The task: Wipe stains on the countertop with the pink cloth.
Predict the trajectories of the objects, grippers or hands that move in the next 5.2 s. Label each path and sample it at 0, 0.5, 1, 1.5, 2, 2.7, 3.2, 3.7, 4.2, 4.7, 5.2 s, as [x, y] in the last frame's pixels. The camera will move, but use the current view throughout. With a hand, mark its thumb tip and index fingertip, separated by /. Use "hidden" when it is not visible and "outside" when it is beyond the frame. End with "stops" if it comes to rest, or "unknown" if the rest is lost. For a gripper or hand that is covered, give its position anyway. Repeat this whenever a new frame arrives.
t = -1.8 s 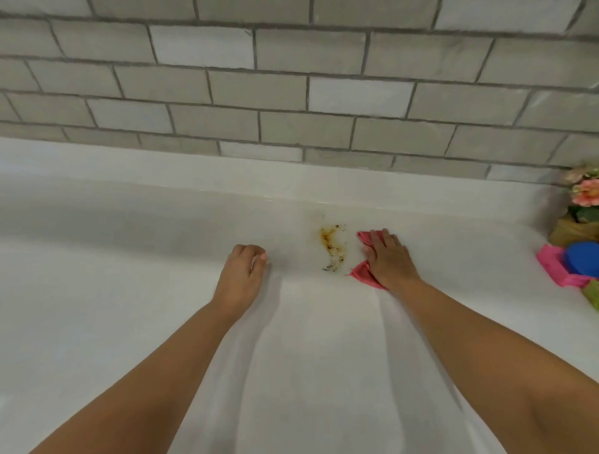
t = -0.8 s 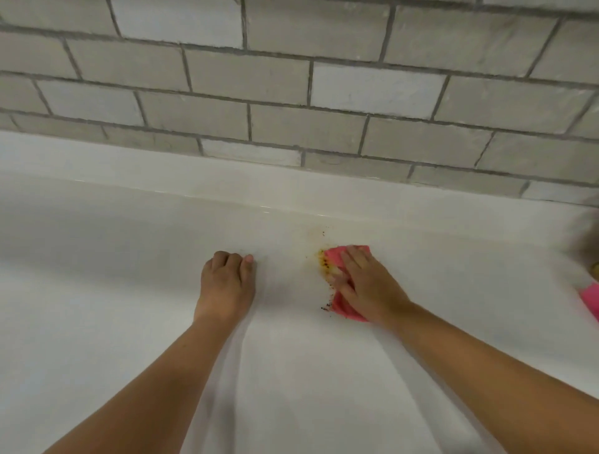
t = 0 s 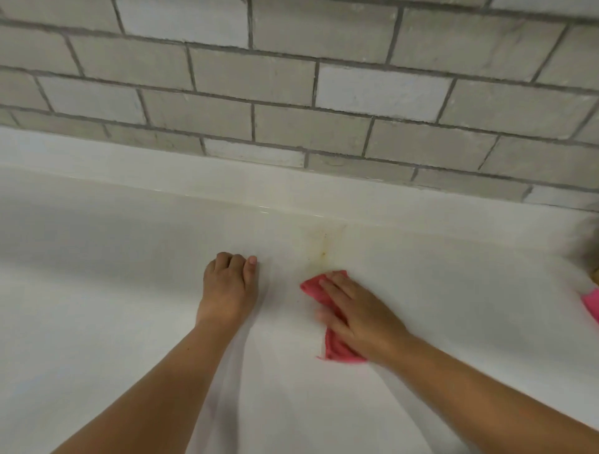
pink cloth: [334, 316] [327, 312] [328, 243] [333, 245] [327, 393] [337, 332] [305, 385] [341, 243] [245, 325] [362, 275] [354, 245]
left hand: [248, 254]/[246, 272] [249, 256]/[245, 275] [249, 252]/[248, 263] [241, 248]/[243, 259] [228, 247]/[236, 250] [216, 280]/[226, 282] [205, 248]/[213, 256] [201, 248]/[210, 257] [191, 244]/[203, 244] [195, 244]/[203, 249] [198, 245]/[207, 250]
right hand: [315, 306]/[320, 280] [317, 298]/[306, 283] [321, 222]/[314, 215] [329, 231]/[319, 225] [309, 366]/[296, 334] [336, 294]/[336, 279] [284, 371]/[290, 341] [335, 233]/[344, 231] [226, 307]/[226, 301] [361, 243]/[362, 239] [342, 226]/[363, 227]

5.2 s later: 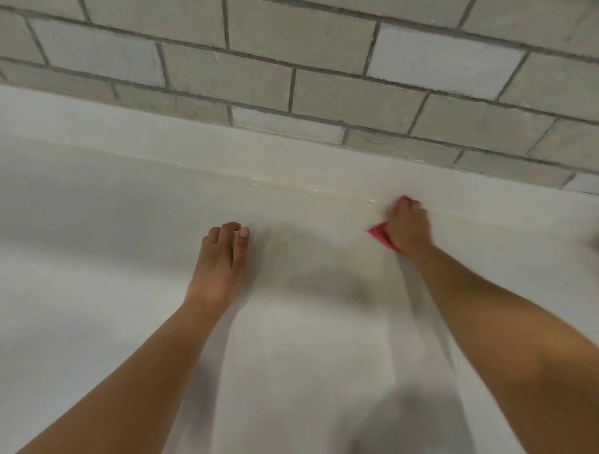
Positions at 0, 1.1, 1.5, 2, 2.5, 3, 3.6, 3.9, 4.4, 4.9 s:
pink cloth: [388, 228] [404, 305] [392, 320] [561, 390] [538, 299] [397, 235] [489, 242] [368, 220] [187, 247] [496, 383]
left hand: [241, 229]/[246, 233] [242, 234]/[247, 232] [217, 270]/[230, 263] [313, 284]/[321, 281] [356, 252]/[352, 254] [358, 251]/[358, 252] [358, 244]/[357, 248] [249, 208]/[261, 209] [128, 208]/[158, 210] [198, 251]/[210, 255]
right hand: [379, 208]/[397, 210] [407, 271]/[407, 248] [365, 304]/[410, 278] [568, 363]/[582, 325] [528, 277]/[539, 253] [392, 216]/[402, 200] [495, 227]/[508, 222] [371, 204]/[396, 199] [192, 221]/[194, 200] [516, 362]/[526, 339]

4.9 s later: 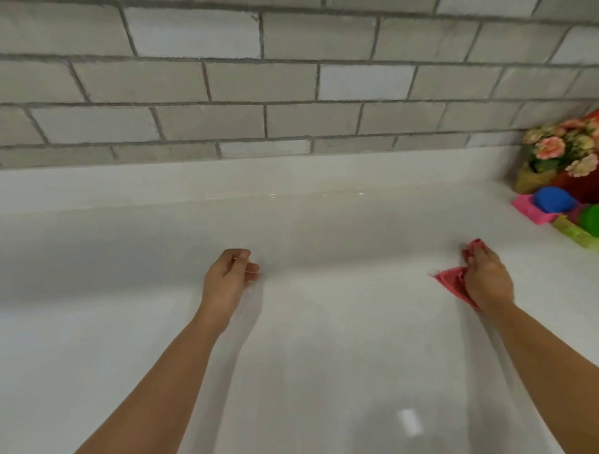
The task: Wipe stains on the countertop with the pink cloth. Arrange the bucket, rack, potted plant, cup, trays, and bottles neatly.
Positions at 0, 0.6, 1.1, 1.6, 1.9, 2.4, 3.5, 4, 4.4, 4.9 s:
pink cloth: [461, 276] [186, 417] [508, 326] [594, 392] outside outside outside stops
left hand: [244, 253]/[251, 254] [182, 268]/[194, 266] [386, 297]/[388, 294] [504, 355]/[489, 331] [480, 384]/[464, 356] [297, 453]/[296, 412] outside outside outside outside
right hand: [470, 263]/[472, 249] [178, 359]/[167, 329] [514, 305]/[505, 278] [584, 371]/[556, 331] outside [359, 400]/[354, 357] outside outside outside outside

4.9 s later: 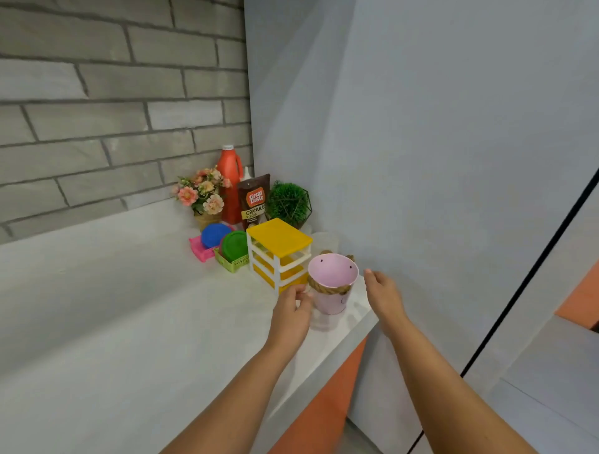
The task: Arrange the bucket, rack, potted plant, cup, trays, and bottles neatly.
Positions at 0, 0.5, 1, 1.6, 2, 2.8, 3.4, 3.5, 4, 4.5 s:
pink bucket with rope handles: [332, 283] [331, 285] [284, 298] outside outside outside outside outside outside outside
left hand: [310, 290]/[311, 288] [319, 280]/[322, 270] [258, 302]/[261, 285] outside unknown
right hand: [369, 270]/[359, 281] [357, 263]/[345, 265] [315, 286]/[301, 279] outside outside outside outside outside outside outside

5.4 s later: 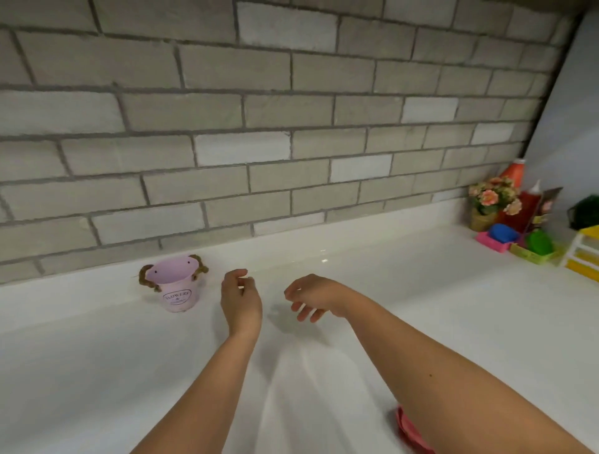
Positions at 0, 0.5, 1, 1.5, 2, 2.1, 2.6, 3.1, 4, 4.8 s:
yellow and white drawer rack: [584, 253] [584, 253] [584, 253] [584, 253] [584, 253] [593, 262] [591, 267] [552, 256] [350, 272] [249, 275]
left hand: [245, 282]/[247, 272] [429, 287]/[431, 280] [569, 302]/[571, 297] outside outside outside outside [582, 239]/[581, 247] [347, 262]/[351, 267] [228, 271]/[234, 271]
right hand: [287, 294]/[286, 297] [486, 322]/[474, 323] outside outside outside outside outside outside [372, 252]/[368, 253] [263, 269]/[257, 272]

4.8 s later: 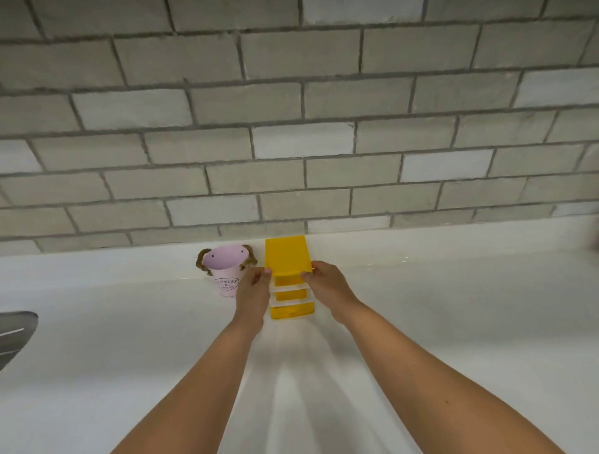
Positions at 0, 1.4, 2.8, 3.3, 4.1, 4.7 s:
left hand: [269, 268]/[275, 269] [333, 246]/[333, 235] outside outside outside outside
right hand: [303, 273]/[298, 274] [381, 260]/[381, 248] outside outside outside outside

